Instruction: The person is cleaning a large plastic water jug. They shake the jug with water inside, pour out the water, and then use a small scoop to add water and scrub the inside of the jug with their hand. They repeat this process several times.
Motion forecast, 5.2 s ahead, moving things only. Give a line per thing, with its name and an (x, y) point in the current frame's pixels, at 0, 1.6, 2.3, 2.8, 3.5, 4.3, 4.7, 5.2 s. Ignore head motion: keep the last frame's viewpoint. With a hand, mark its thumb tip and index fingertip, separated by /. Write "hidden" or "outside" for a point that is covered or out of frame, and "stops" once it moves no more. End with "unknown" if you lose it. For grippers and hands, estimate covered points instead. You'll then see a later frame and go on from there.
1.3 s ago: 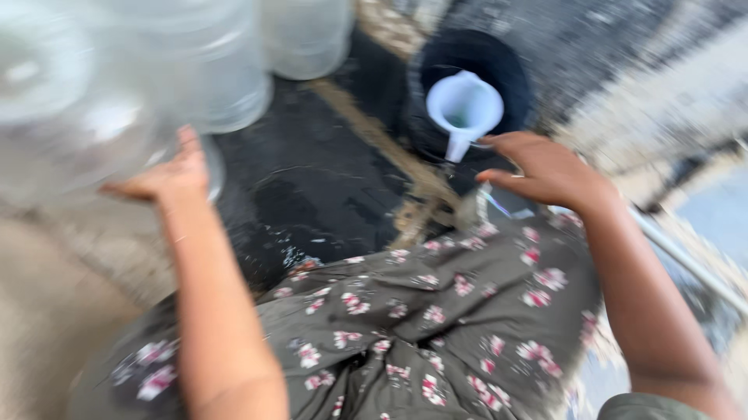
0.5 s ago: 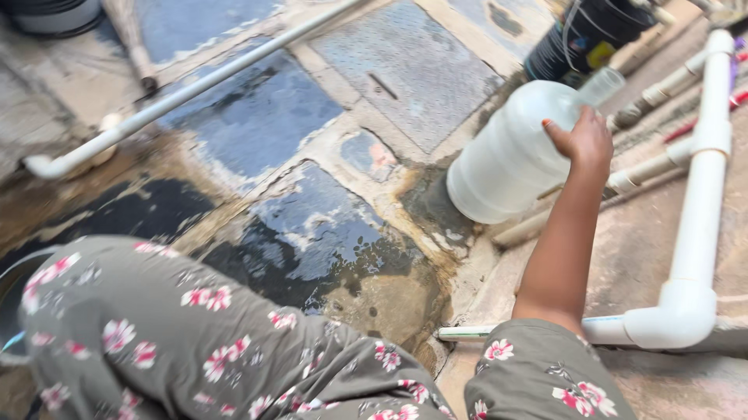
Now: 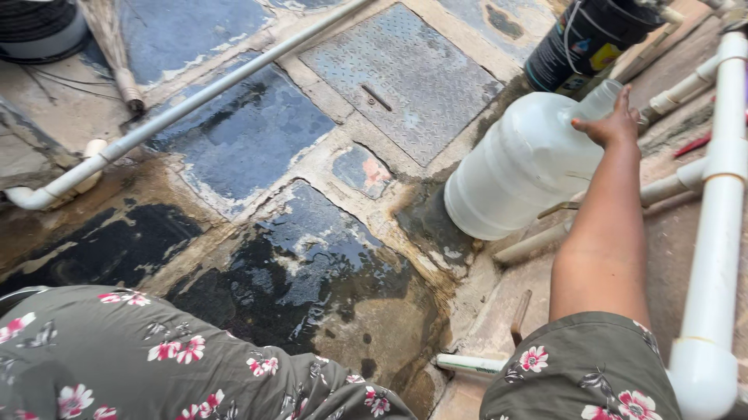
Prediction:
large translucent white water jug: (528, 163) hidden hidden outside outside outside outside outside
handful of dark gravel: hidden hidden hidden hidden hidden hidden (21, 362) (40, 352)

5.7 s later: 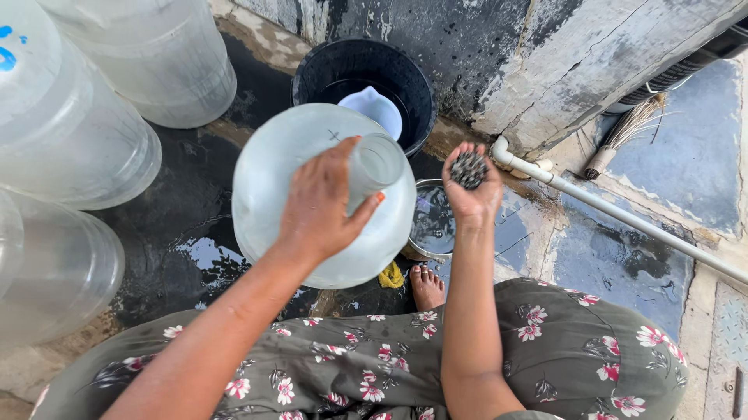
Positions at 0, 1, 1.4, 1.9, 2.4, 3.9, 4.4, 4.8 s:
large translucent white water jug: (324, 192) (314, 198) (313, 198) (308, 187) (284, 177) (280, 183) (307, 191) (310, 194)
handful of dark gravel: (467, 169) (433, 130) (428, 135) hidden hidden hidden hidden hidden
left hand: (377, 196)/(353, 138) (395, 194)/(371, 136) (393, 193)/(370, 135) (377, 183)/(349, 126) (333, 172)/(287, 116) (329, 172)/(283, 117) (363, 188)/(334, 132) (367, 192)/(338, 137)
right hand: (482, 159)/(479, 144) (472, 87)/(437, 83) (468, 89)/(410, 96) (442, 168)/(440, 180) (398, 228)/(403, 224) (452, 189)/(448, 188) (452, 195)/(448, 187) (456, 196)/(454, 188)

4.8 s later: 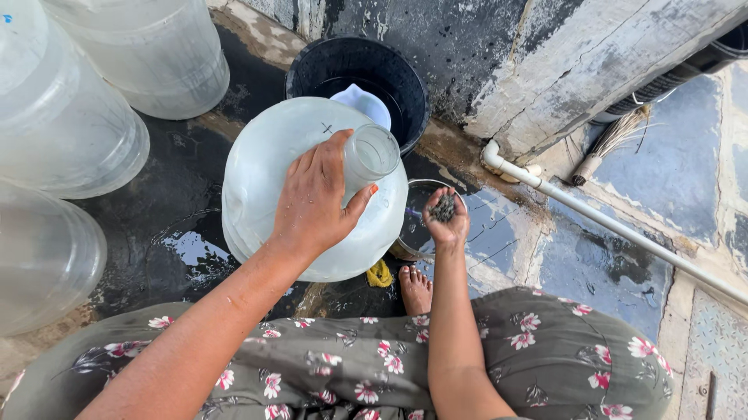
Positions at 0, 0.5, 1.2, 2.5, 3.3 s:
handful of dark gravel: (442, 209) (420, 215) hidden hidden (443, 200)
left hand: (370, 188)/(345, 132) (381, 197)/(362, 141) (378, 198)/(356, 143) (361, 192)/(333, 135) (385, 202)/(367, 145)
right hand: (452, 197)/(450, 189) (431, 202)/(422, 199) (401, 224)/(410, 220) (397, 243)/(402, 240) (453, 190)/(446, 189)

